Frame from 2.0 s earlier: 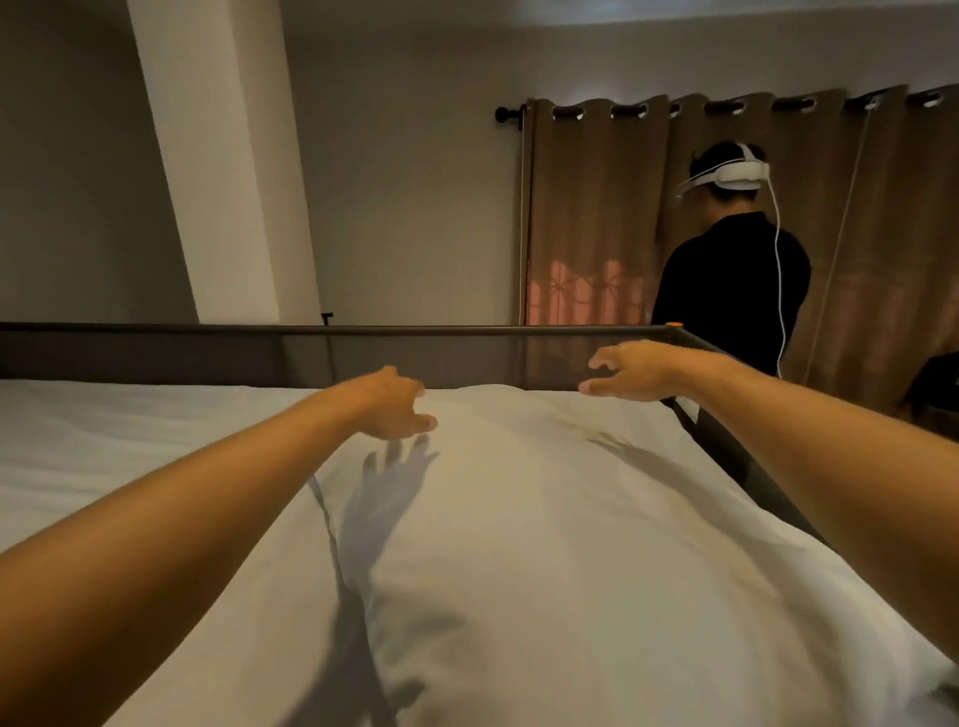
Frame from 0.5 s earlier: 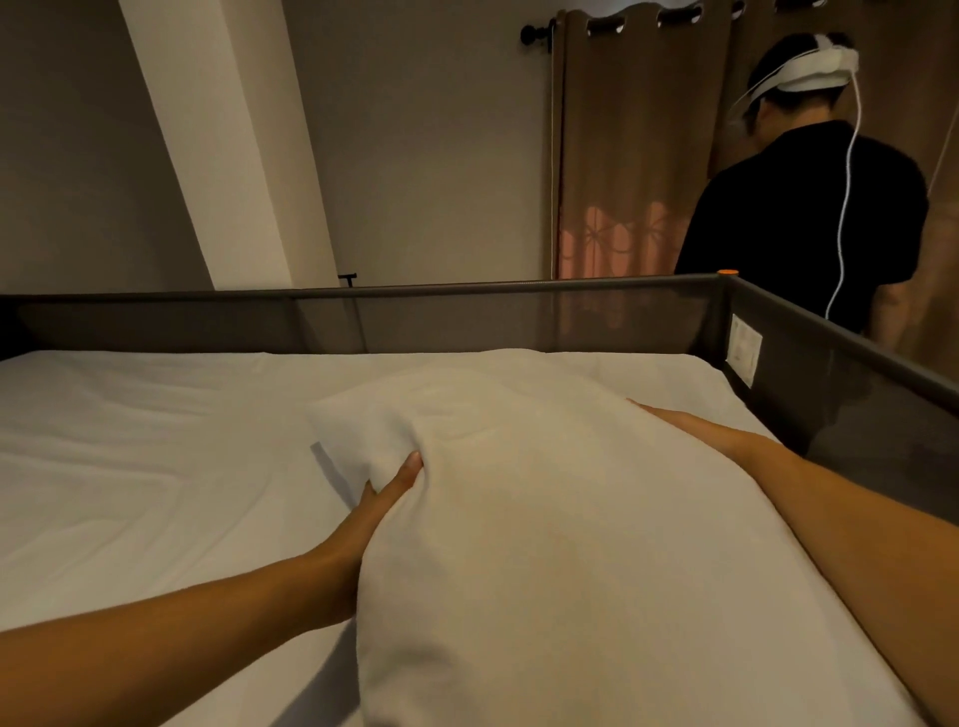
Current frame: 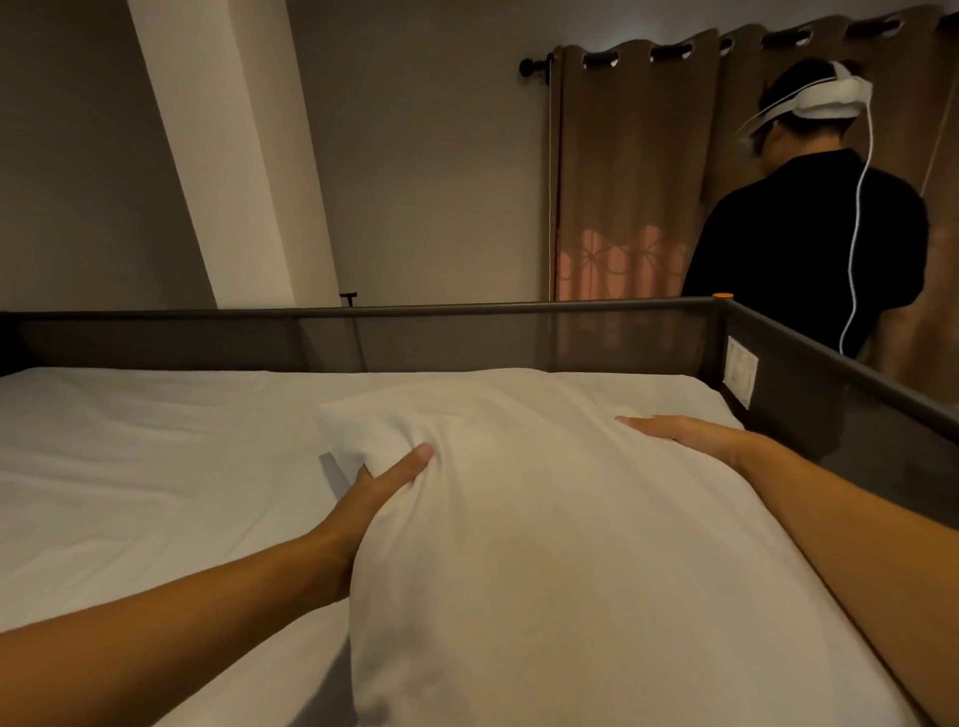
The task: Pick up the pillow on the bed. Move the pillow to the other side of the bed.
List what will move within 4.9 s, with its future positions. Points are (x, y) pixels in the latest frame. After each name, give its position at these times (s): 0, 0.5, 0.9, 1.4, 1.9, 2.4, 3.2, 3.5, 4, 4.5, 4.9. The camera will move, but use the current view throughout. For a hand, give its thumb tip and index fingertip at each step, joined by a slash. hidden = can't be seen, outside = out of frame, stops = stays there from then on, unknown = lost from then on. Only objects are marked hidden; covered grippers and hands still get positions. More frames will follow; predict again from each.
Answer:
white pillow: hidden (564, 540) (523, 525) (521, 534) (486, 459) (18, 294) hidden hidden hidden hidden hidden

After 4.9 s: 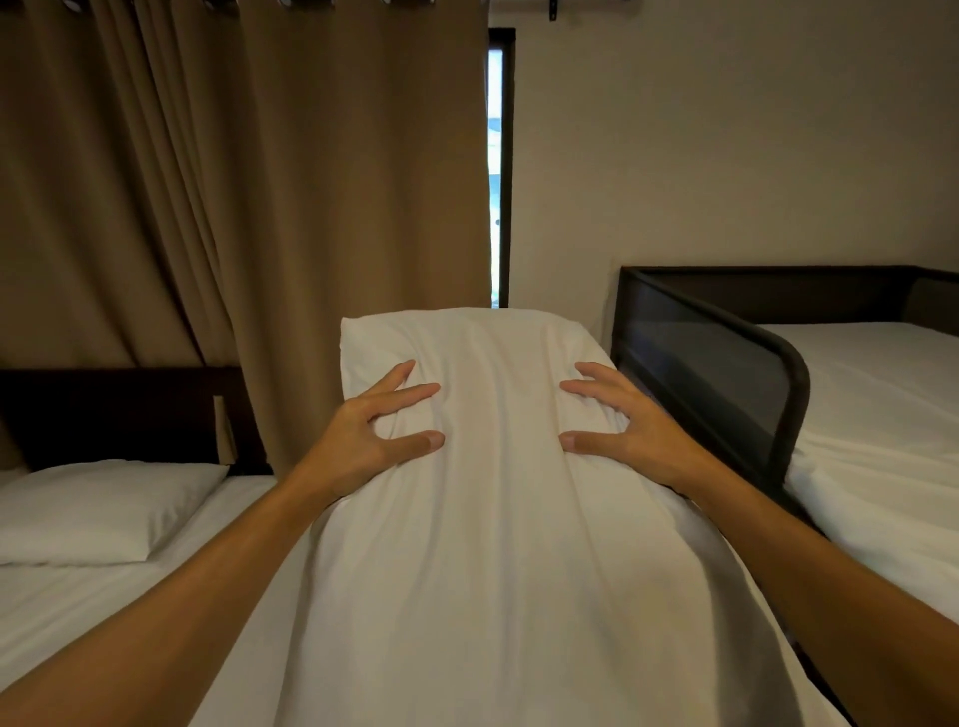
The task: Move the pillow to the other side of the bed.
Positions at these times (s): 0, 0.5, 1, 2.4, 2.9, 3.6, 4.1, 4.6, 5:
white pillow: (517, 517) (515, 506) (484, 459) (549, 374) (572, 314) (656, 277) (703, 274) (750, 262) (772, 267)
left hand: (442, 438)/(442, 382) (457, 416)/(453, 365) (431, 379)/(433, 343) (522, 312)/(524, 286) (543, 262)/(550, 237) (629, 208)/(637, 188) (681, 197)/(697, 185) (744, 186)/(762, 175) (780, 196)/(798, 183)
right hand: (562, 438)/(561, 380) (554, 413)/(551, 362) (514, 380)/(521, 341) (581, 320)/(587, 292) (594, 265)/(607, 241) (677, 201)/(694, 184) (729, 194)/(753, 185) (789, 179)/(816, 173) (813, 196)/(844, 188)

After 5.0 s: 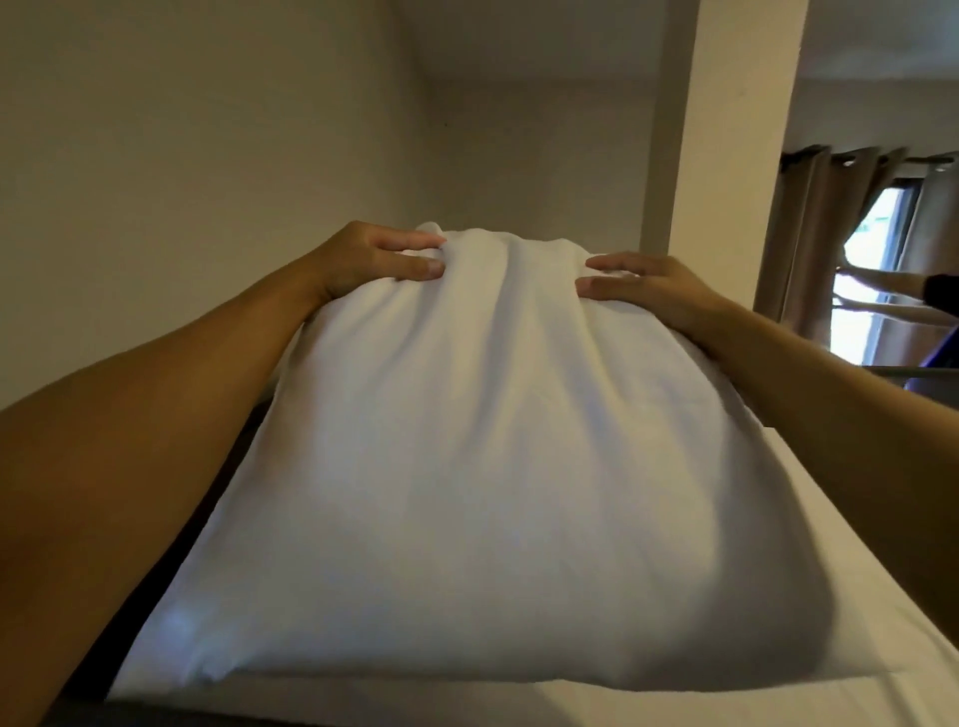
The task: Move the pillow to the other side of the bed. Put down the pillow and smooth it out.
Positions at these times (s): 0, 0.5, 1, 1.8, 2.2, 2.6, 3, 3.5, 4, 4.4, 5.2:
white pillow: (502, 442) (478, 479) (453, 498) (444, 532) (421, 534) (423, 542) (425, 536) stops
left hand: (441, 272)/(448, 243) (442, 331)/(448, 302) (416, 363)/(430, 342) (401, 418)/(410, 396) (376, 409)/(385, 391) (372, 436)/(380, 413) (373, 439)/(378, 418) (379, 394)/(372, 380) (427, 416)/(431, 407) (369, 415)/(356, 415) (363, 433)/(367, 420)
right hand: (581, 279)/(580, 263) (553, 340)/(556, 324) (504, 374)/(518, 361) (480, 425)/(497, 414) (456, 416)/(473, 406) (457, 441)/(475, 429) (461, 441)/(479, 430) (486, 401)/(512, 402) (438, 413)/(445, 417) (490, 422)/(508, 436) (497, 452)/(512, 453)

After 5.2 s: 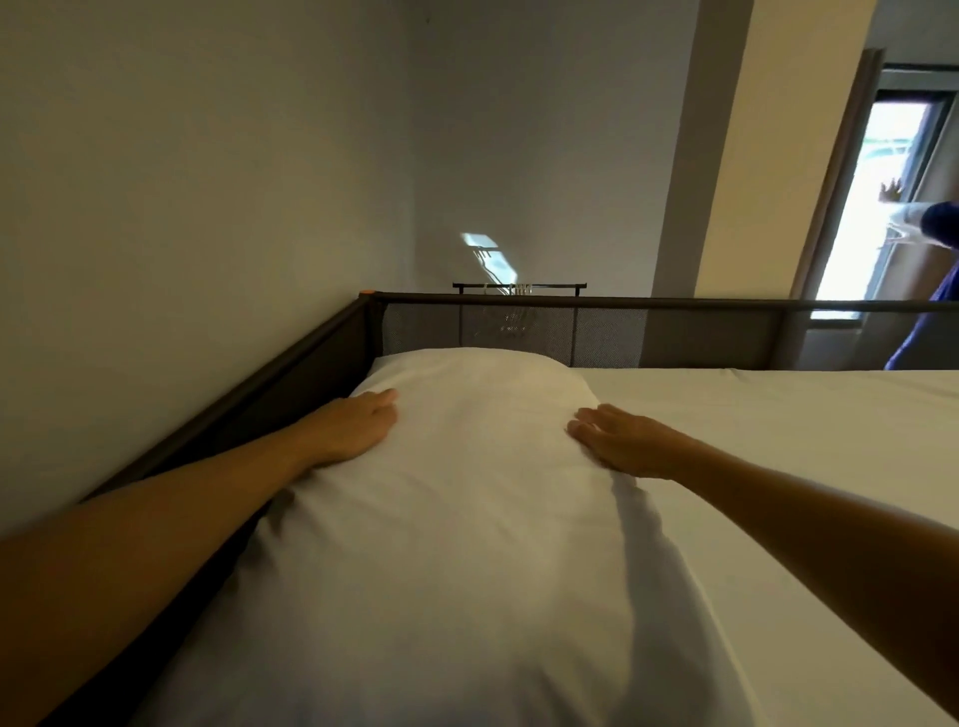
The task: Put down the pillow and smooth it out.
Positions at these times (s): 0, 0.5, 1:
left hand: (396, 407)/(393, 387) (449, 450)/(455, 413) (472, 479)/(476, 427)
right hand: (570, 424)/(579, 420) (518, 466)/(517, 429) (535, 486)/(541, 428)

